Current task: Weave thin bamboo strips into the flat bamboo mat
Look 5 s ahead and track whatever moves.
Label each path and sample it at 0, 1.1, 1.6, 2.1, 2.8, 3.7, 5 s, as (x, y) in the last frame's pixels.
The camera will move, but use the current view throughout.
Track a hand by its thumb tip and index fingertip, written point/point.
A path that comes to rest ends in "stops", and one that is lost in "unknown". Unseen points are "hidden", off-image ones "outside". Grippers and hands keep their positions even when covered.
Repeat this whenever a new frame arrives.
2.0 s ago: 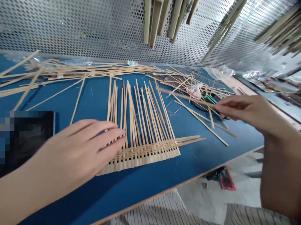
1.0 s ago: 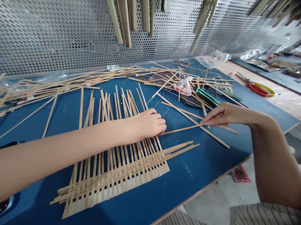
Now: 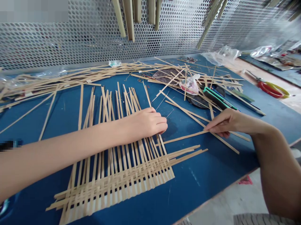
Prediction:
thin bamboo strip: (200, 133) (196, 133) (198, 122) (197, 125) (198, 130) (196, 135) (195, 136)
left hand: (163, 126)/(160, 133) (156, 146)/(154, 145) (157, 145)/(154, 148) (151, 135)/(155, 141) (148, 129)/(150, 137) (150, 137)/(147, 139) (154, 134)/(149, 138)
right hand: (211, 133)/(203, 132) (202, 138)/(196, 135) (168, 136)/(170, 137) (169, 137)/(170, 139) (163, 142)/(166, 142) (168, 141)/(171, 137) (168, 143)/(171, 136)

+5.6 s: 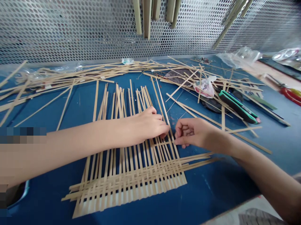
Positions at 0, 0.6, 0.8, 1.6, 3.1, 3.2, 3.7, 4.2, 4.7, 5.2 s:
thin bamboo strip: (207, 136) (198, 139) (198, 139) (199, 141) (183, 139) (182, 139) (180, 140) stops
left hand: (159, 130)/(160, 140) (146, 131)/(151, 142) (150, 136)/(150, 143) (153, 139)/(149, 143) (141, 129)/(146, 138) (142, 129)/(147, 136) (142, 130)/(147, 137) (140, 127)/(138, 138) (130, 140)/(126, 145) (128, 136)/(124, 145)
right hand: (173, 145)/(179, 138) (181, 144)/(185, 142) (181, 142)/(186, 142) (182, 146)/(186, 143) (181, 144)/(187, 141) (181, 143)/(187, 141) (178, 142)/(183, 142) (176, 143)/(181, 142) (174, 145)/(180, 143) (177, 144)/(182, 143)

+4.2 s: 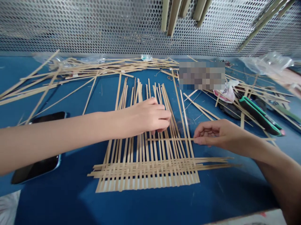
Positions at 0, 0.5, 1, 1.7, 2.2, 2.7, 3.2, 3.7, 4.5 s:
thin bamboo strip: (194, 139) (192, 140) (194, 140) (194, 140) (194, 140) (191, 141) (191, 140) (184, 139) (183, 139)
left hand: (160, 121)/(156, 132) (147, 132)/(143, 136) (146, 128)/(143, 136) (149, 131)/(145, 136) (151, 128)/(149, 137) (141, 129)/(146, 138) (137, 130)/(146, 137) (135, 125)/(146, 136) (133, 132)/(133, 139)

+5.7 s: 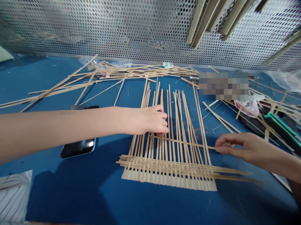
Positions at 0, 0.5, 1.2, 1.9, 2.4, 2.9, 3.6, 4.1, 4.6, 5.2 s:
thin bamboo strip: (197, 145) (191, 143) (188, 143) (188, 144) (188, 144) (187, 144) (185, 143) (186, 143) (185, 142) (182, 141)
left hand: (152, 125)/(157, 137) (151, 124)/(156, 137) (144, 127)/(140, 134) (144, 130)/(139, 135) (142, 122)/(136, 131) (147, 126)/(140, 134) (148, 129)/(143, 133) (146, 126)/(142, 134) (144, 127)/(143, 135) (138, 124)/(143, 135)
right hand: (212, 149)/(215, 152) (206, 146)/(209, 149) (212, 149)/(213, 149) (218, 155)/(223, 156) (220, 155)/(221, 154) (218, 155)/(219, 154) (216, 148)/(219, 154) (217, 151)/(222, 154) (216, 150)/(220, 154) (211, 147)/(214, 150)

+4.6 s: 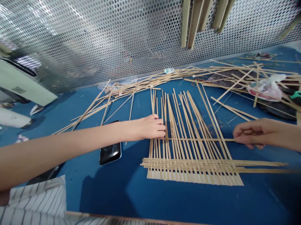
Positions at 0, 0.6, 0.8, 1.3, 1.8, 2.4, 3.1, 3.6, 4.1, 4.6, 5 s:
thin bamboo strip: (200, 139) (197, 139) (196, 139) (194, 139) (191, 138) (192, 139) (192, 142) (188, 145) (190, 148) (191, 152) (190, 153)
left hand: (158, 131)/(159, 138) (153, 129)/(158, 138) (152, 128)/(158, 138) (148, 129)/(158, 139) (153, 130)/(159, 140) (151, 138)/(149, 141) (172, 173)/(167, 141) (176, 186)/(167, 149) (180, 180)/(167, 152) (180, 178)/(168, 158) (179, 179)/(167, 157)
right hand: (234, 142)/(241, 146) (228, 141)/(234, 143) (227, 142)/(234, 144) (227, 141)/(232, 142) (224, 136)/(229, 142) (238, 139)/(239, 142) (188, 163)/(189, 143) (183, 167)/(193, 155) (181, 163)/(191, 150) (183, 168)/(193, 158) (183, 172)/(193, 159)

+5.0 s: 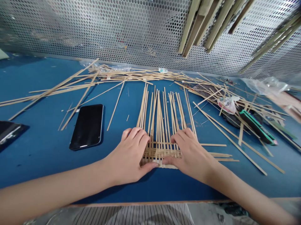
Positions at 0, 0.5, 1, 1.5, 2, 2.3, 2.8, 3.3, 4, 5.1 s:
thin bamboo strip: (171, 143) (171, 143) (173, 142) (175, 144) (167, 144) (160, 144) (158, 144) (158, 145) (157, 145) (165, 145)
left hand: (159, 165)/(150, 146) (171, 172)/(162, 143) (182, 171)/(173, 144) (181, 168)/(174, 147) (150, 170)/(145, 137) (142, 165)/(135, 141) (142, 165)/(135, 144) (142, 165)/(139, 143) (151, 165)/(152, 145) (167, 164)/(160, 147)
right hand: (162, 160)/(172, 148) (200, 143)/(200, 142) (186, 174)/(190, 146) (187, 172)/(190, 149) (180, 192)/(180, 144) (160, 169)/(163, 147) (161, 170)/(169, 150) (160, 169)/(167, 148) (153, 170)/(152, 143) (175, 168)/(173, 137)

